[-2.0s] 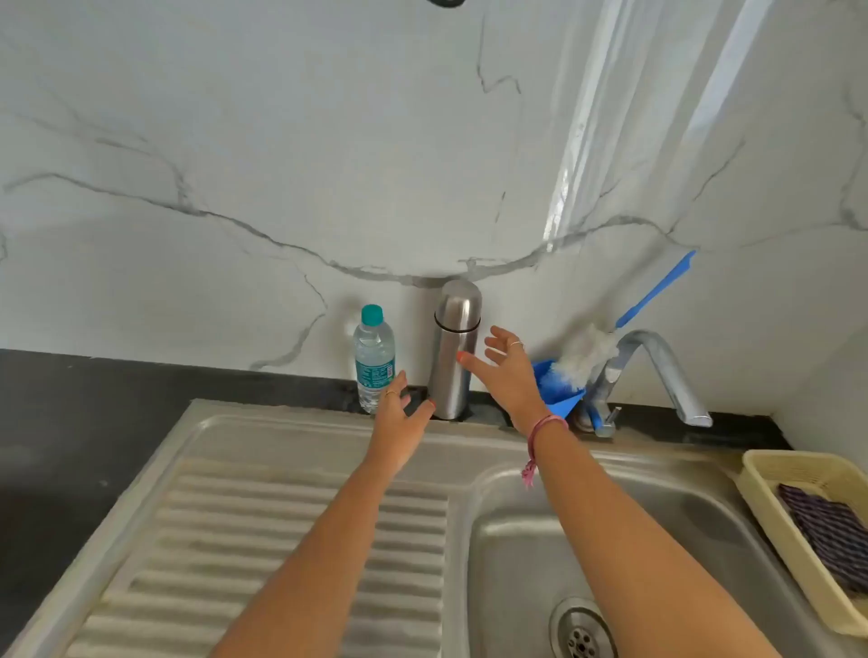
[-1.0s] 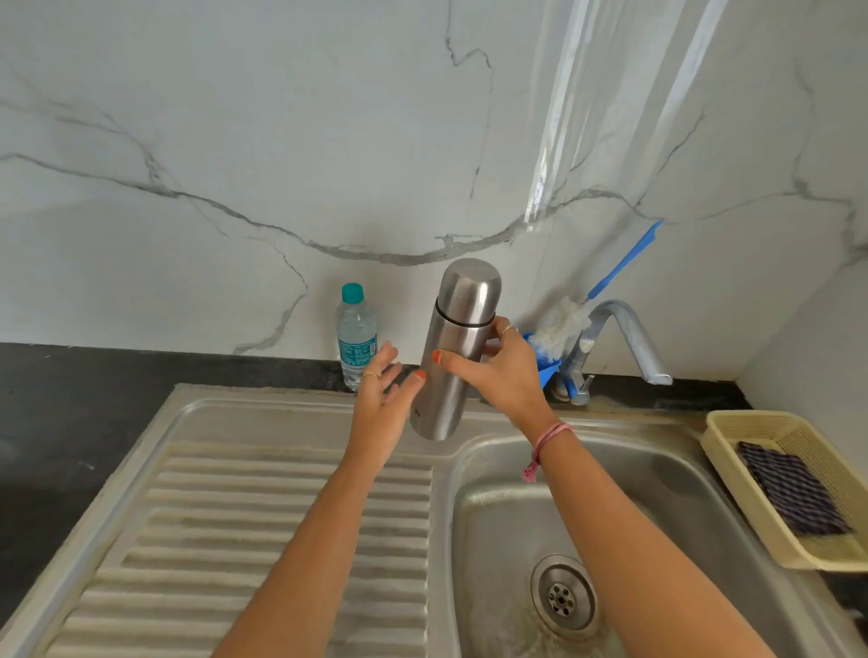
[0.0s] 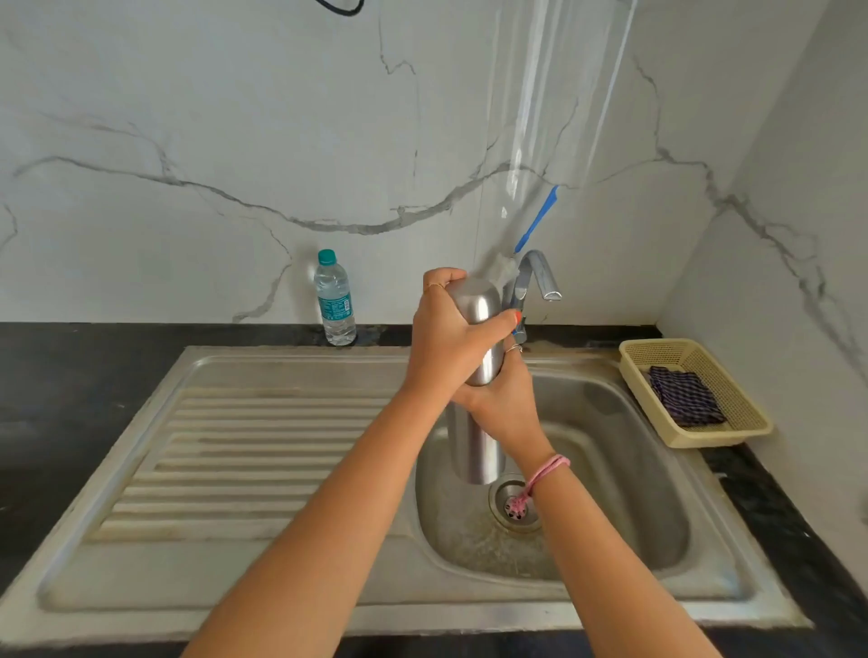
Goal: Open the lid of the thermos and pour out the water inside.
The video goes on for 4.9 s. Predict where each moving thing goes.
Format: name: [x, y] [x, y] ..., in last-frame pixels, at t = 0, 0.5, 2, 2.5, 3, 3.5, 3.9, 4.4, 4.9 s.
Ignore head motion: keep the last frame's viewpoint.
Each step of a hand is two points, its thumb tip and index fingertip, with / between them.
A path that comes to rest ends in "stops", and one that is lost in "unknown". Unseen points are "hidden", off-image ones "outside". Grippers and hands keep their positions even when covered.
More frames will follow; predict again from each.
steel thermos body: [476, 407] [502, 425] [520, 438] [561, 458] [562, 466] [558, 469] [543, 462] [524, 458] [539, 435]
steel cup lid with black lining: [475, 305] [504, 321] [485, 293] [470, 464] [470, 521] [460, 521] stops
black thermos stopper: hidden hidden [524, 347] [564, 383] [564, 406] [556, 407] [549, 382] [538, 365] [540, 349]
left hand: [510, 316]/[467, 271] [545, 352]/[511, 284] [501, 301]/[492, 301] [488, 475]/[459, 455] [473, 535]/[467, 501] [506, 426]/[491, 412] [585, 403]/[583, 370] [568, 356]/[534, 332] [576, 361]/[532, 331]
right hand: [435, 386]/[468, 336] [472, 402]/[490, 358] [489, 421]/[516, 378] [536, 444]/[561, 410] [539, 458]/[561, 424] [535, 462]/[553, 426] [524, 459]/[523, 419] [488, 433]/[516, 399] [504, 419]/[530, 379]

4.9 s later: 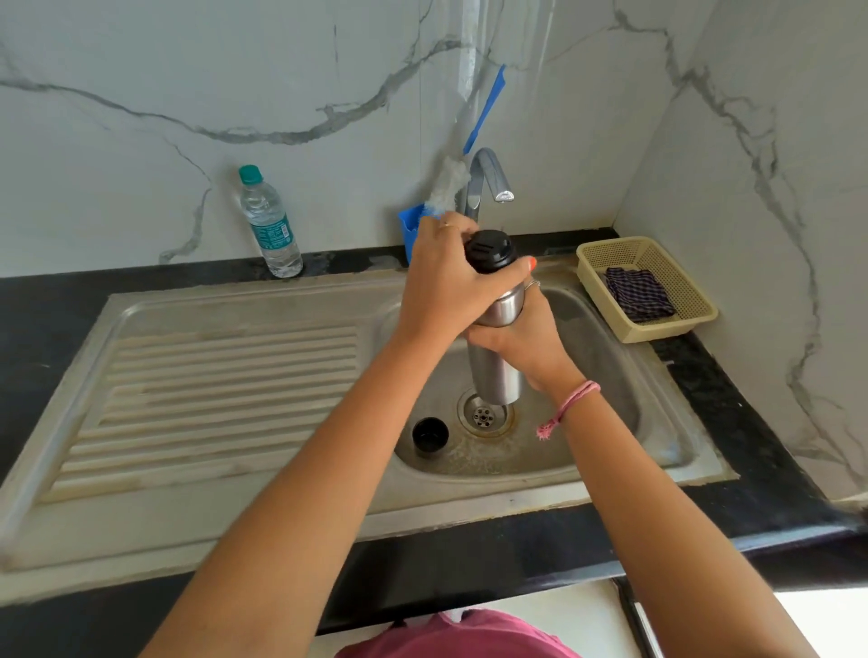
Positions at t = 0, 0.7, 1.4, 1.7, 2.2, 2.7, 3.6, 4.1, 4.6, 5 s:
steel thermos body: [495, 342] [494, 348] [509, 341] [543, 343] [590, 364] [606, 375] [627, 384] [635, 387] [642, 391] [647, 391]
black thermos stopper: [490, 251] [491, 250] [435, 212] [395, 281] [398, 338] [394, 348] [405, 356] [406, 361] [405, 368] [404, 371]
left hand: [527, 259]/[480, 233] [525, 275]/[498, 229] [461, 207]/[451, 211] [398, 273]/[399, 276] [404, 336]/[400, 332] [400, 345]/[396, 345] [410, 353]/[406, 353] [410, 359]/[406, 359] [412, 366]/[407, 366] [411, 369]/[405, 369]
right hand: [459, 330]/[484, 288] [465, 336]/[478, 293] [477, 349]/[494, 302] [505, 345]/[519, 302] [557, 370]/[563, 319] [576, 392]/[574, 339] [588, 405]/[583, 358] [596, 410]/[590, 366] [600, 415]/[598, 372] [604, 417]/[602, 376]

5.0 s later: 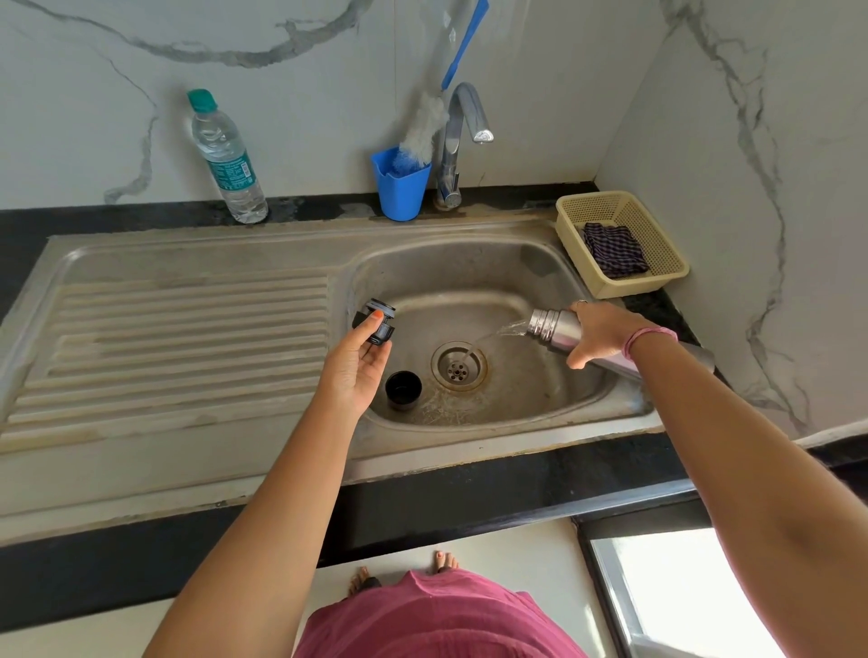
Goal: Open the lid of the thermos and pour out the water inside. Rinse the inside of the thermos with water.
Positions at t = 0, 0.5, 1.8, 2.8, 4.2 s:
steel thermos body: [616, 345] [622, 343] [613, 311] [571, 265] [479, 308]
black thermos stopper: [376, 322] [375, 323] [374, 332] [392, 327] [398, 347]
left hand: [382, 319]/[376, 319] [381, 319]/[376, 320] [381, 328]/[374, 327] [404, 322]/[385, 323] [388, 360]/[394, 340]
right hand: [573, 370]/[574, 330] [579, 370]/[577, 332] [573, 351]/[556, 299] [523, 293]/[512, 272] [456, 305]/[487, 279]

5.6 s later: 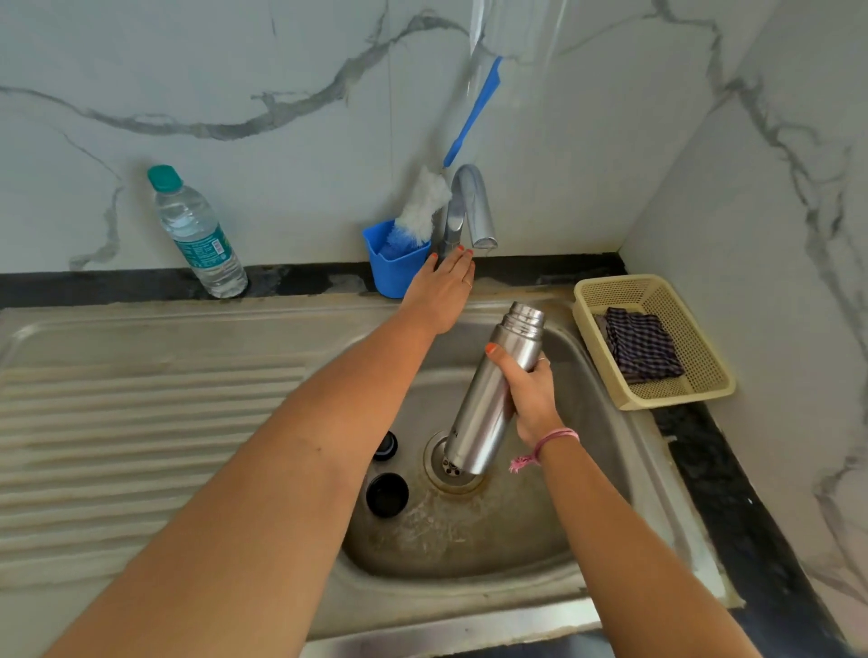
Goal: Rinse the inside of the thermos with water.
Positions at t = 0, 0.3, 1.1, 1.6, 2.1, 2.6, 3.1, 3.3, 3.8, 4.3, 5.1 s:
steel thermos body: [492, 391] [485, 399] [463, 400] [456, 399] [467, 377] [465, 387] [440, 414] [449, 398] [461, 388] [457, 400] [457, 407]
chrome faucet lever: [453, 262] [455, 261] [441, 270] stops
left hand: [449, 290]/[471, 250] [460, 274]/[466, 257] [421, 291]/[422, 261] [391, 394]/[397, 385] [425, 395]/[420, 376] [429, 401]/[433, 396] [414, 477]/[418, 467] [407, 457]/[410, 446] [395, 357]/[396, 338] [427, 290]/[444, 252] [431, 285]/[425, 267]
right hand: [486, 349]/[508, 347] [467, 367]/[490, 358] [433, 381]/[456, 358] [476, 351]/[462, 372] [500, 363]/[477, 387] [487, 354]/[466, 378] [418, 404]/[431, 385] [433, 395]/[449, 364] [442, 393]/[457, 360] [444, 396]/[454, 371] [443, 408]/[451, 377]

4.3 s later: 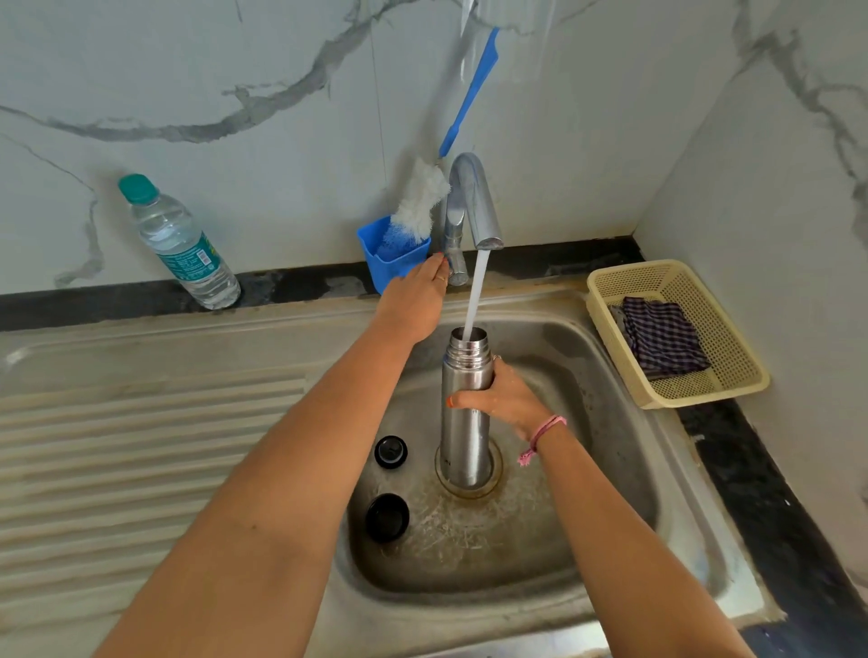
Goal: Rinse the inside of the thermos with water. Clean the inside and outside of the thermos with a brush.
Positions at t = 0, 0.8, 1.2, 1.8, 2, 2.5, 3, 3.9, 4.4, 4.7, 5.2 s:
steel thermos body: [467, 408] [467, 416] [468, 414] [481, 413] [471, 437] [482, 412] [473, 356] [445, 429] [412, 457] [400, 466] [405, 460]
left hand: [429, 292]/[445, 250] [433, 286]/[425, 266] [439, 290]/[443, 256] [454, 350]/[438, 335] [461, 411]/[465, 440] [456, 406]/[473, 441] [453, 370]/[461, 377] [480, 448]/[446, 420] [451, 475]/[405, 448] [441, 488]/[394, 457] [449, 486]/[399, 445]
right hand: [452, 406]/[462, 377] [452, 418]/[458, 384] [452, 418]/[458, 381] [479, 365]/[480, 374] [481, 380]/[464, 412] [489, 395]/[464, 408] [489, 370]/[488, 378] [448, 376]/[440, 377] [448, 385]/[446, 386] [394, 95]/[382, 110] [461, 129]/[460, 136]

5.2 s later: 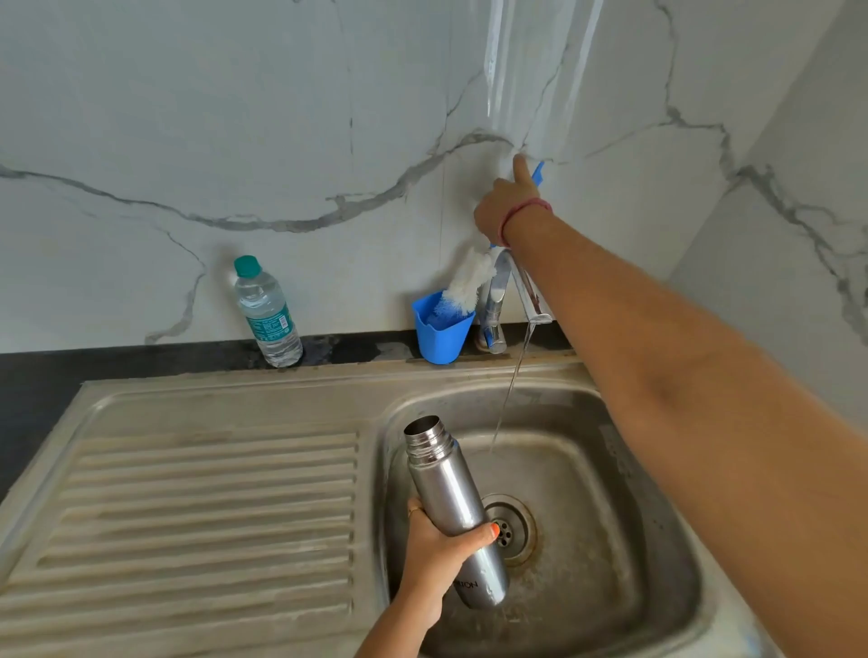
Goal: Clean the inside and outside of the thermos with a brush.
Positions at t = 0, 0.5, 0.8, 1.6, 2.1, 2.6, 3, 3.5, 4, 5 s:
steel thermos body: [456, 513] [452, 515] [449, 523] [443, 538] [446, 529] [449, 482] [462, 460] [452, 445] [453, 455] [459, 432]
blue and white bottle brush: [488, 251] [472, 218] [493, 169] [592, 427] [622, 433] [652, 459] [698, 431] [647, 414] [643, 408] [561, 374]
left hand: [499, 539]/[448, 499] [494, 539]/[444, 501] [497, 548]/[443, 509] [503, 565]/[438, 519] [498, 547]/[437, 511] [484, 516]/[428, 460] [479, 505]/[448, 442] [460, 487]/[440, 420] [452, 494]/[445, 430] [466, 469]/[447, 409]
right hand: [509, 228]/[507, 233] [503, 181]/[495, 192] [545, 109]/[529, 125] [650, 426]/[624, 434] [655, 438]/[652, 441] [695, 458]/[712, 498] [749, 448]/[742, 447] [695, 427]/[682, 412] [702, 415]/[673, 403] [573, 364]/[586, 378]

